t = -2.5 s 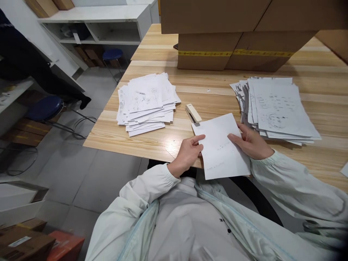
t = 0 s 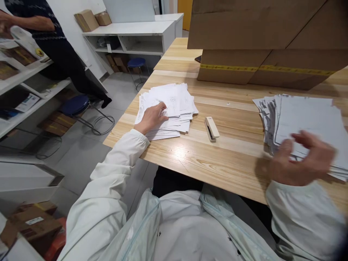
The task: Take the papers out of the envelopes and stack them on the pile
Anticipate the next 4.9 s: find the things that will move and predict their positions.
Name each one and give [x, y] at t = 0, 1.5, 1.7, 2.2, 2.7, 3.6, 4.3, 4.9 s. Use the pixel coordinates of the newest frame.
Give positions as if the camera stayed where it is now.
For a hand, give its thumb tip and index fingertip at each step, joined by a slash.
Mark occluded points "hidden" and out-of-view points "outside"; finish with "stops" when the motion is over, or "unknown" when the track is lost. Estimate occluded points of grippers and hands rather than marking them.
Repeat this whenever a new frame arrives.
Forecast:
white sheet with handwritten scribbles: [165, 102] [164, 101] [164, 101] [164, 100] [164, 101] [162, 97] [181, 141] [157, 104]
left hand: [166, 119]/[166, 110] [169, 115]/[171, 109] [171, 117]/[171, 107] [171, 116]/[171, 107] [171, 116]/[170, 108] [155, 99]/[152, 108] [168, 165]/[177, 154] [166, 124]/[169, 122]
right hand: [269, 146]/[282, 129] [226, 148]/[224, 140] [226, 147]/[225, 139] [225, 148]/[223, 139] [226, 148]/[224, 140] [228, 148]/[225, 142] [197, 148]/[193, 148] [203, 150]/[198, 146]

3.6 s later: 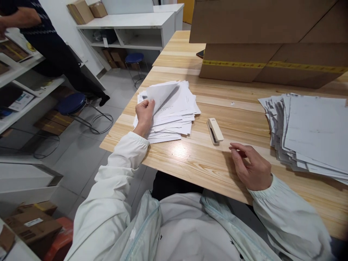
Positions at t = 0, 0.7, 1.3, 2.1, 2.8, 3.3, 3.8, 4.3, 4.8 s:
white sheet with small dot diagrams: hidden [189, 154] [192, 149] [178, 163] [181, 158] [180, 149] [257, 132] [202, 153] [245, 167]
white sheet with pencil drawing: hidden hidden hidden hidden hidden [191, 168] [185, 167] [164, 161] hidden
white sheet with handwritten scribbles: [161, 97] [184, 146] [157, 105] [160, 113] stops
left hand: [154, 99]/[150, 109] [168, 172]/[179, 161] [166, 127]/[169, 124] [190, 164]/[183, 153] [180, 159]/[177, 162] [174, 165]/[170, 153] [164, 159]/[174, 153] [163, 157]/[174, 152] [203, 179]/[204, 171]
right hand: [233, 153]/[230, 146] [200, 155]/[195, 152] [206, 157]/[201, 152] [183, 176]/[186, 150] [185, 174]/[207, 143] [205, 167]/[200, 163] [242, 161]/[232, 170] [216, 166]/[220, 179] [228, 173]/[232, 165]

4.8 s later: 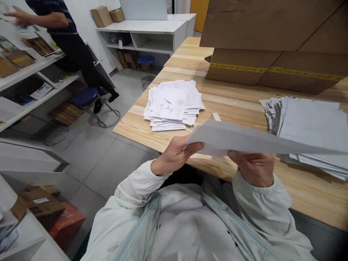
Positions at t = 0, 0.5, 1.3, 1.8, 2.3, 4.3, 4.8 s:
white sheet with small dot diagrams: [239, 140] [218, 134] [239, 177] [243, 164] [243, 161] hidden [316, 130]
left hand: [204, 143]/[206, 145] [198, 135]/[195, 130] [221, 168]/[230, 161] [225, 157]/[231, 150] [226, 156]/[231, 147] [182, 117]/[182, 114] [174, 117]/[173, 112]
right hand: [225, 149]/[229, 145] [221, 140]/[221, 134] [252, 159]/[246, 159] unknown

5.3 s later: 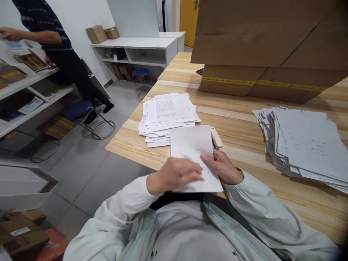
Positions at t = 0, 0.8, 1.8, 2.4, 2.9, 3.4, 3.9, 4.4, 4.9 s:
white sheet with handwritten scribbles: [195, 159] [191, 169] hidden [202, 188] [203, 188] [202, 187] [202, 189] stops
sheet with printed table: [170, 108] [171, 104] [191, 156] [187, 147] [187, 146] [187, 148] [188, 151] stops
left hand: [196, 166]/[197, 168] [169, 118]/[168, 111] [185, 173]/[185, 171] [195, 158]/[187, 157] [191, 155]/[187, 155] [193, 157]/[187, 154] [198, 159]/[189, 153] stops
right hand: [200, 154]/[197, 155] [198, 161]/[197, 164] unknown

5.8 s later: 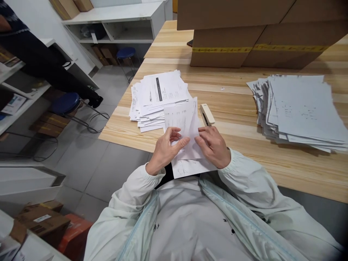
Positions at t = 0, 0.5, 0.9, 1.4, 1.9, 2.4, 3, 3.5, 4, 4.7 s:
white sheet with handwritten scribbles: [191, 167] [192, 167] [175, 131] [158, 93] [157, 101] stops
sheet with printed table: [183, 130] [184, 127] [177, 168] [197, 123] [189, 149] [190, 150] [190, 150] [195, 160] [198, 165] [192, 147]
left hand: [189, 138]/[181, 132] [162, 157]/[163, 159] unknown
right hand: [197, 137]/[195, 142] [197, 139]/[195, 139] [199, 161]/[195, 164] [210, 131]/[206, 129] [203, 136]/[207, 120] [203, 140]/[218, 118] [202, 142]/[215, 118] [220, 133]/[211, 130] [222, 146]/[210, 139] [211, 156]/[200, 153]

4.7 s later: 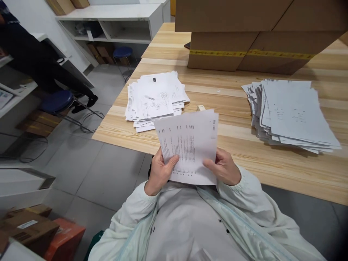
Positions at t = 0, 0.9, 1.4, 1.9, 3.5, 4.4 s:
sheet with printed table: [188, 147] [291, 124] [199, 139] [218, 112] [231, 152] [229, 162]
sheet with two printed columns: hidden [180, 144] [166, 137] hidden hidden hidden
left hand: [179, 155]/[175, 144] [163, 146]/[170, 141] [164, 146]/[177, 141] [181, 134]/[179, 134] [216, 155]/[223, 144] [212, 157]/[218, 145]
right hand: [208, 157]/[196, 154] [243, 130]/[241, 143] [211, 141]/[213, 155] [211, 129]/[216, 121] [245, 143]/[248, 135] [194, 97]/[192, 88]

